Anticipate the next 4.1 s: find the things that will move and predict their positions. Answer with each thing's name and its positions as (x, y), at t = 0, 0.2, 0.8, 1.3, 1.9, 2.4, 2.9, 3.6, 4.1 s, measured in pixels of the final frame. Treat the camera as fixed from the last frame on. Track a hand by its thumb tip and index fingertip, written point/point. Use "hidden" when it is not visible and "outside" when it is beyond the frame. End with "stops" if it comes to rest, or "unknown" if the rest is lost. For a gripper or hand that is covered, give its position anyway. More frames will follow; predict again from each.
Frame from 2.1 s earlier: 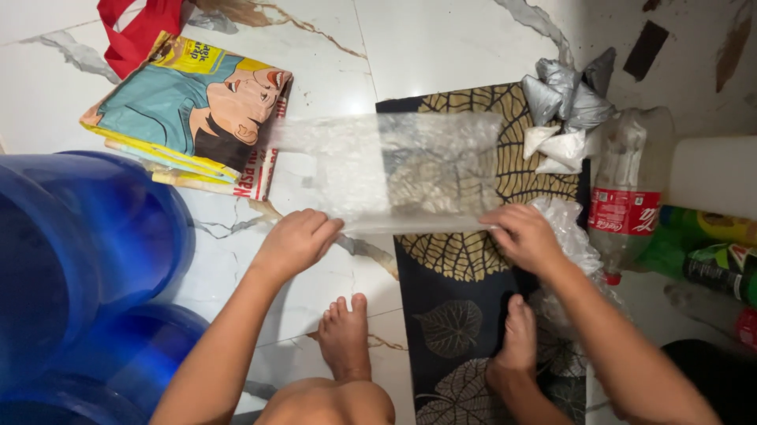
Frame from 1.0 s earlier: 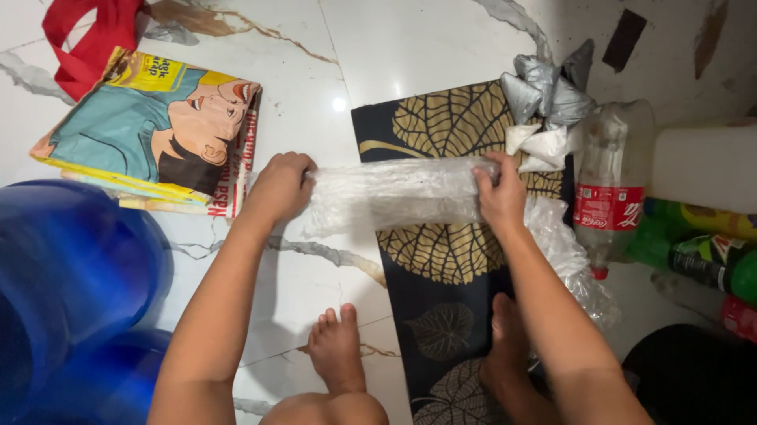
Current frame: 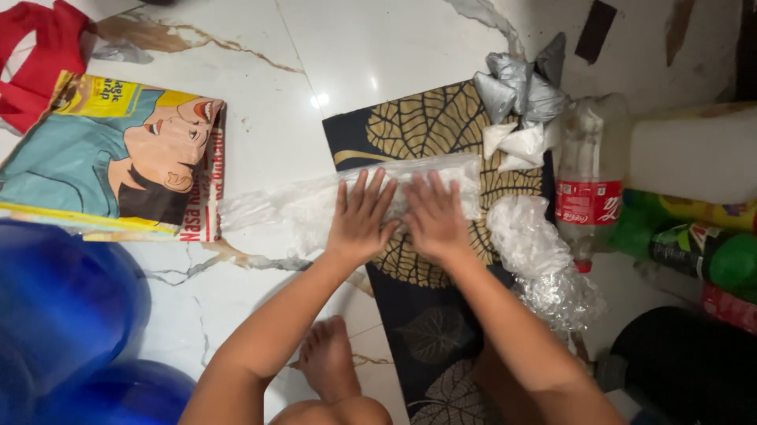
translucent white plastic bag: (361, 201) (359, 201) (360, 204) (357, 210) (355, 206) (348, 210) (359, 204) (352, 186) (357, 183)
printed tote bag with red handles: (116, 153) (116, 153) (116, 153) (116, 153) (116, 153) (84, 156) (78, 143) stops
left hand: (398, 222)/(391, 181) (397, 224)/(391, 182) (419, 225)/(419, 186) (414, 209)/(410, 175) (321, 210)/(334, 176) (259, 176)/(244, 138) (384, 249)/(382, 199) (351, 215)/(350, 211) (341, 189)/(340, 174)
right hand: (412, 214)/(411, 187) (405, 212)/(406, 177) (433, 199)/(446, 159) (431, 199)/(446, 161) (433, 196)/(449, 159) (432, 195)/(449, 159) (425, 208)/(439, 172) (411, 211)/(413, 199) (441, 165)/(448, 161)

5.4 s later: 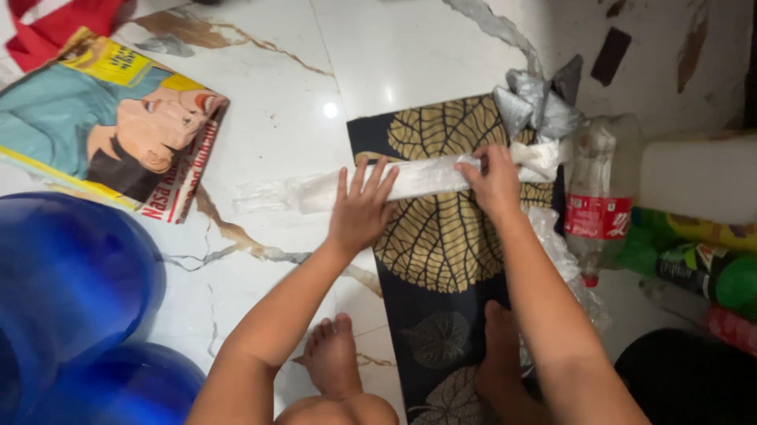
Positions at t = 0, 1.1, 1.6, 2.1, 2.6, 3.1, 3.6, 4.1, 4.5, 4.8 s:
translucent white plastic bag: (369, 183) (365, 183) (368, 185) (364, 188) (363, 187) (389, 156) (445, 122) (447, 135) stops
left hand: (397, 207)/(394, 168) (399, 203)/(398, 167) (434, 198)/(431, 161) (347, 194)/(337, 163) (333, 195)/(322, 160) (353, 108)/(349, 60) (409, 236)/(433, 221) (415, 243)/(427, 232) (427, 228)/(432, 221) (424, 227)/(436, 220)
right hand: (460, 165)/(478, 157) (439, 186)/(463, 146) (442, 193)/(465, 148) (437, 191)/(464, 149) (460, 171)/(471, 149) (481, 221)/(488, 221) (444, 232)/(454, 230) (436, 263)/(446, 245) (440, 237)/(447, 235) (444, 231)/(455, 230)

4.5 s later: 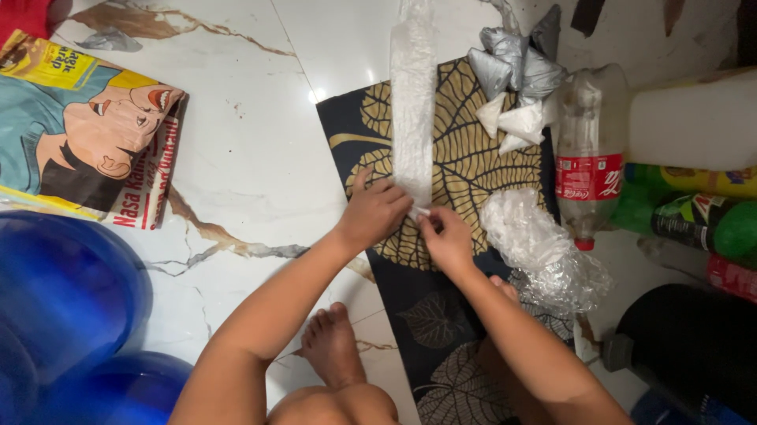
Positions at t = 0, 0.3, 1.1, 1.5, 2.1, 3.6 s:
left hand: (403, 211)/(408, 203) (401, 210)/(412, 202) (403, 224)/(412, 208) (406, 226)/(411, 207) (408, 205)/(411, 194) (400, 209)/(408, 189)
right hand: (420, 218)/(426, 216) (423, 211)/(435, 210) (432, 237)/(424, 212) (432, 224)/(427, 211) (434, 205)/(433, 193) (433, 205)/(422, 183)

